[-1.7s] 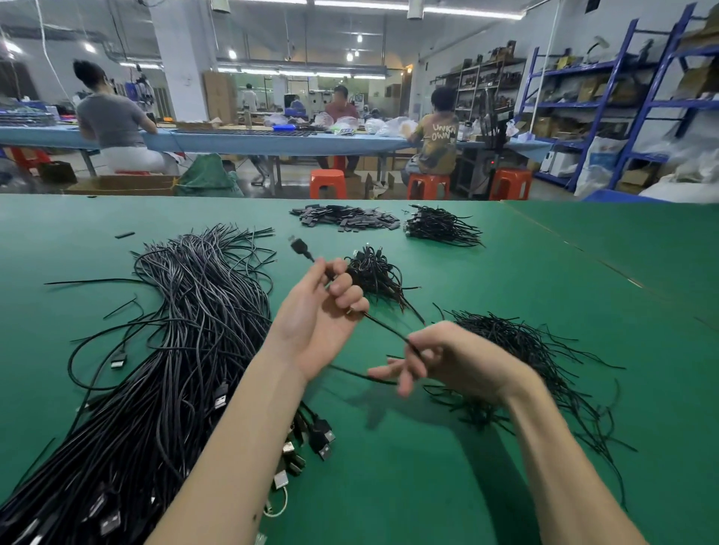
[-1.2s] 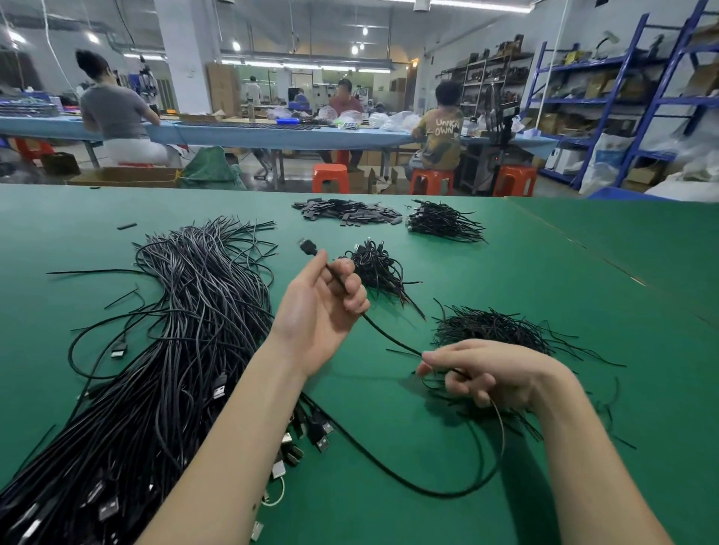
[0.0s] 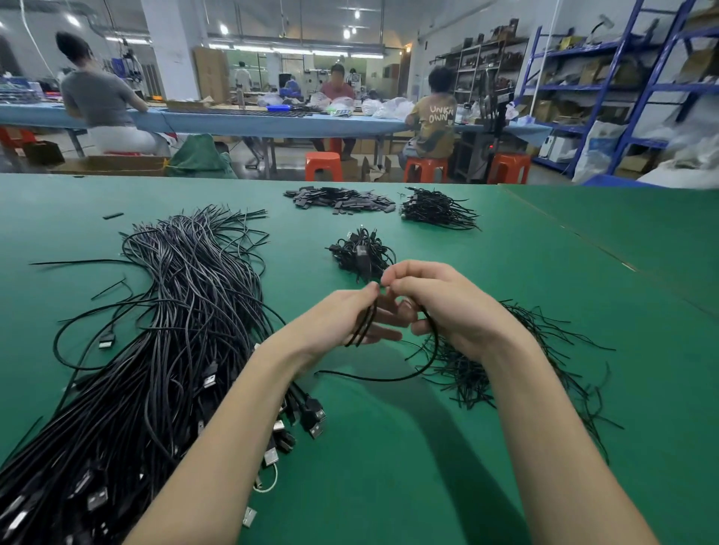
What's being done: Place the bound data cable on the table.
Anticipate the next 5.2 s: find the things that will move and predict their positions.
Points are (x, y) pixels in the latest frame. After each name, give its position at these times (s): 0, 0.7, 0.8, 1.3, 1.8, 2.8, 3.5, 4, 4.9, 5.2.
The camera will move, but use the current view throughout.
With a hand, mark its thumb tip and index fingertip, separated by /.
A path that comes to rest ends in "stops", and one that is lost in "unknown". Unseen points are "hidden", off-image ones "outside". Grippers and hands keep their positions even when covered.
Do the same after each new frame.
black USB data cable: (373, 320) (350, 321) (368, 334) (353, 300) (373, 308) (390, 294) (370, 289) (372, 296) (378, 292) (382, 291)
black twist tie: hidden hidden hidden hidden hidden hidden (399, 337) (364, 283) (390, 297) (394, 293)
left hand: (377, 282)/(404, 313) (364, 279)/(390, 319) (385, 301)/(399, 346) (343, 265)/(383, 275) (361, 269)/(361, 288) (393, 305)/(404, 309) (364, 290)/(366, 304) (366, 288)/(368, 303) (369, 281)/(376, 296) (378, 287)/(390, 291)
right hand: (394, 290)/(384, 287) (410, 318)/(413, 304) (408, 306)/(403, 293) (367, 338)/(364, 341) (383, 298)/(379, 295) (374, 277)/(385, 271) (412, 336)/(418, 338) (376, 291)/(373, 290) (390, 296)/(413, 290) (394, 295)/(396, 287)

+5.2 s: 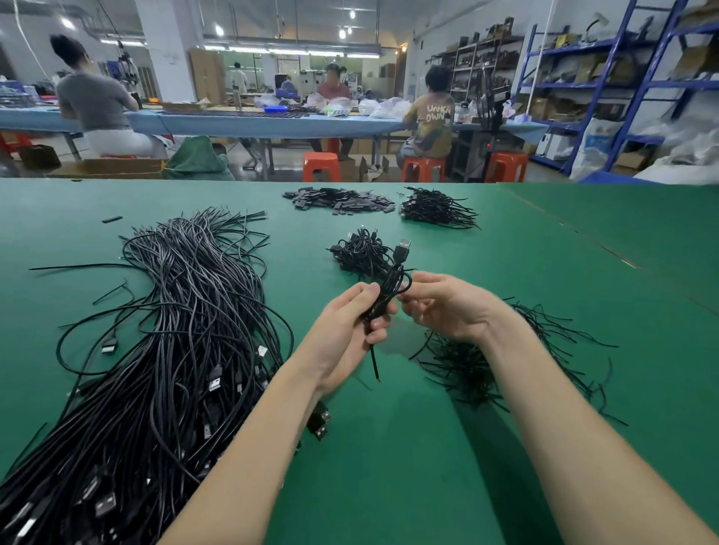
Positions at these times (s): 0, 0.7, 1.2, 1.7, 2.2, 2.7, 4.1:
black USB data cable: (385, 292) (388, 291) (359, 300) (363, 289) (376, 284) (366, 292) (370, 297)
black twist tie: (397, 293) (377, 287) (371, 282) (372, 277) (378, 288) (371, 290) (376, 297)
left hand: (381, 288)/(393, 292) (379, 297)/(377, 295) (374, 293)/(375, 286) (365, 278)/(371, 277) (375, 290)/(374, 273) (368, 290)/(374, 281) (372, 293)/(372, 282)
right hand: (397, 295)/(399, 287) (379, 280)/(382, 262) (372, 280)/(373, 275) (381, 276)/(376, 273) (377, 292)/(377, 287) (378, 302)/(373, 289) (375, 299)/(377, 306)

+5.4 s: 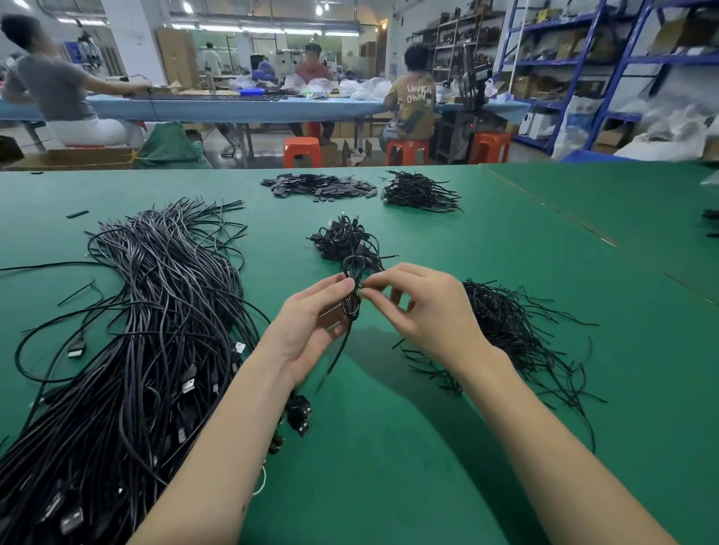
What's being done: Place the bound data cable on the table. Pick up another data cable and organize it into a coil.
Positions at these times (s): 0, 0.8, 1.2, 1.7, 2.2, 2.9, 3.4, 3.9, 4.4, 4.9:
black USB data cable: (353, 292) (350, 288) (346, 286) (350, 290) (356, 229) hidden hidden hidden hidden hidden
black twist tie: (358, 289) (356, 288) (353, 287) (354, 288) (358, 224) hidden hidden hidden hidden hidden
black USB data cable: hidden hidden hidden hidden hidden hidden (298, 412) (339, 317) (338, 297) (346, 324)
left hand: (355, 286)/(358, 276) (352, 287)/(350, 277) (348, 284)/(352, 282) (352, 288)/(353, 283) (319, 280)/(329, 285) (318, 276)/(325, 289) (300, 285)/(295, 317) (341, 301)/(333, 349) (343, 242)/(353, 276) (286, 228)/(289, 246)
right hand: (365, 288)/(367, 284) (364, 289)/(366, 292) (360, 294)/(359, 283) (363, 292)/(361, 288) (361, 222)/(361, 219) (338, 304)/(335, 313) (293, 405)/(305, 398) (351, 318)/(342, 320) (366, 280)/(335, 329) (351, 333)/(340, 359)

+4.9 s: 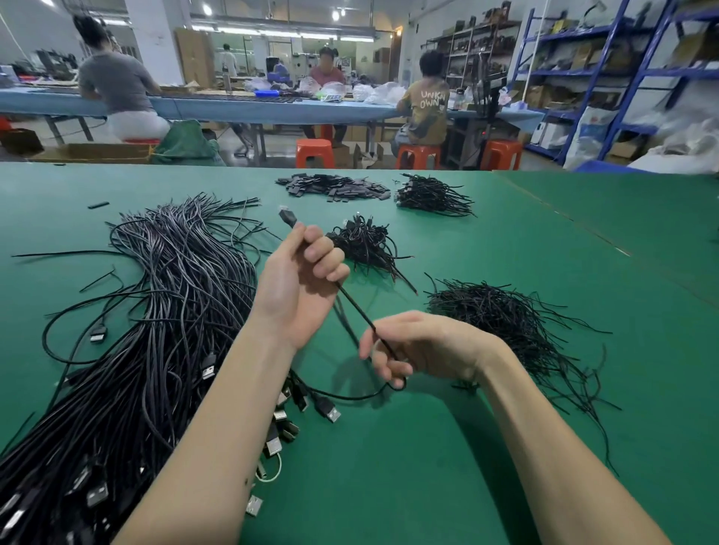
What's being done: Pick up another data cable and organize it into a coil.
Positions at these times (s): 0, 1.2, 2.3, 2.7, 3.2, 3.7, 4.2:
black USB data cable: (365, 319) (389, 277) (358, 283) (335, 270) (365, 292) (373, 286) (373, 298)
left hand: (310, 223)/(314, 240) (331, 243)/(360, 268) (351, 246)/(389, 264) (327, 226)/(378, 235) (366, 251)/(401, 280) (355, 244)/(353, 267) (364, 258)/(366, 284)
right hand: (370, 328)/(358, 354) (401, 286)/(375, 282) (384, 267)/(380, 266) (405, 321)/(402, 301) (385, 264)/(369, 260) (391, 273)/(373, 280) (377, 291)/(373, 297)

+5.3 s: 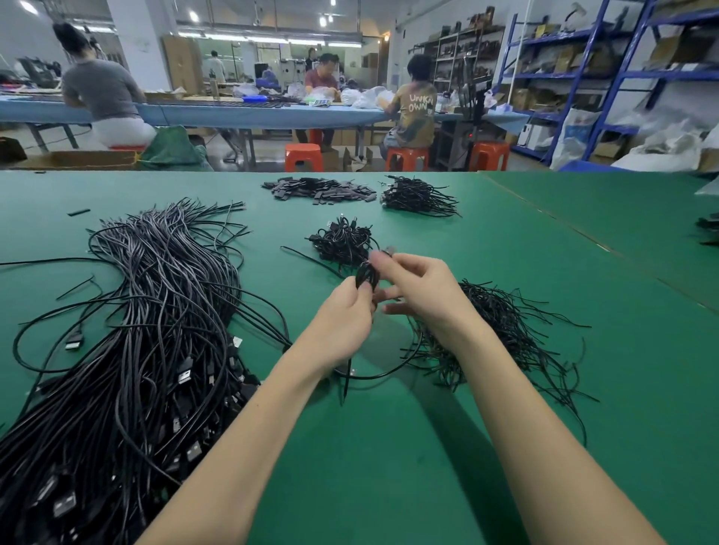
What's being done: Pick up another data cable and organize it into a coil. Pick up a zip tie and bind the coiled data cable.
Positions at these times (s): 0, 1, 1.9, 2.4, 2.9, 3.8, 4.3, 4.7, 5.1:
black USB data cable: (365, 281) (360, 286) (352, 281) (347, 286) (352, 285) (358, 274) (394, 290) (352, 292) (348, 282)
black twist tie: hidden hidden (393, 301) (350, 278) (352, 279) (371, 276) (384, 284) (363, 276) (358, 266)
left hand: (370, 276)/(380, 294) (356, 280)/(370, 299) (340, 284)/(340, 288) (343, 273)/(341, 280) (338, 270)/(337, 279) (355, 262)/(345, 276) (392, 294)/(381, 304) (365, 283)/(362, 286) (363, 277)/(361, 272)
right hand: (373, 252)/(369, 268) (417, 329)/(405, 317) (394, 282)/(396, 286) (360, 278)/(344, 275) (360, 277)/(350, 277) (375, 289)/(371, 277) (383, 279)/(368, 270) (380, 278)/(364, 272) (362, 264)/(364, 264)

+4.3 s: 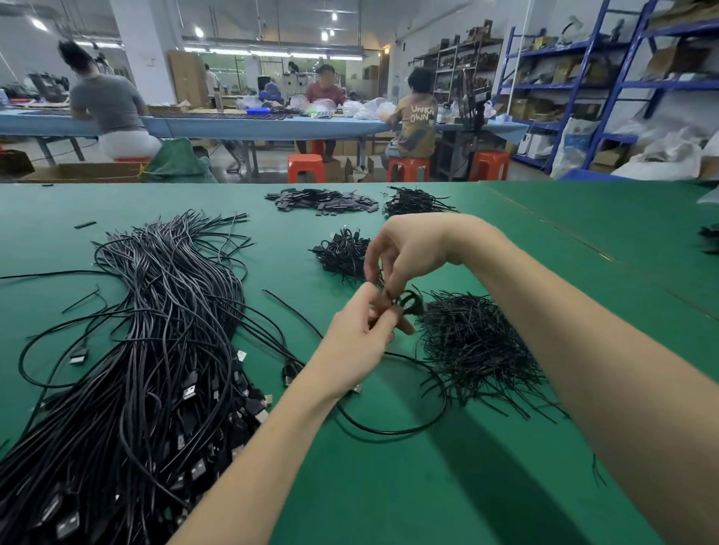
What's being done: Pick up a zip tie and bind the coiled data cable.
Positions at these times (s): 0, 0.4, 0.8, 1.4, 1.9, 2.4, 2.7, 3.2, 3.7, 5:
black USB data cable: (399, 303) (357, 305) (353, 296) (357, 287) (353, 293) (363, 289) (353, 293) (360, 292) (359, 298) (346, 262)
black twist tie: (389, 297) (367, 290) (363, 280) (366, 278) (372, 288) (376, 287) (375, 285) (371, 287) (370, 293) (343, 254)
left hand: (396, 307)/(386, 317) (370, 296)/(366, 299) (368, 290)/(366, 285) (363, 277)/(357, 263) (363, 280)/(358, 269) (370, 287)/(364, 273) (358, 283)/(357, 274) (366, 288)/(362, 275) (368, 291)/(361, 280) (322, 274)/(326, 267)
right hand: (388, 291)/(372, 283) (385, 291)/(369, 285) (367, 278)/(369, 278) (370, 282)/(374, 275) (389, 280)/(380, 266) (375, 291)/(376, 293) (386, 298)/(378, 278) (371, 290)/(370, 297) (371, 298)/(374, 308) (337, 246)/(344, 247)

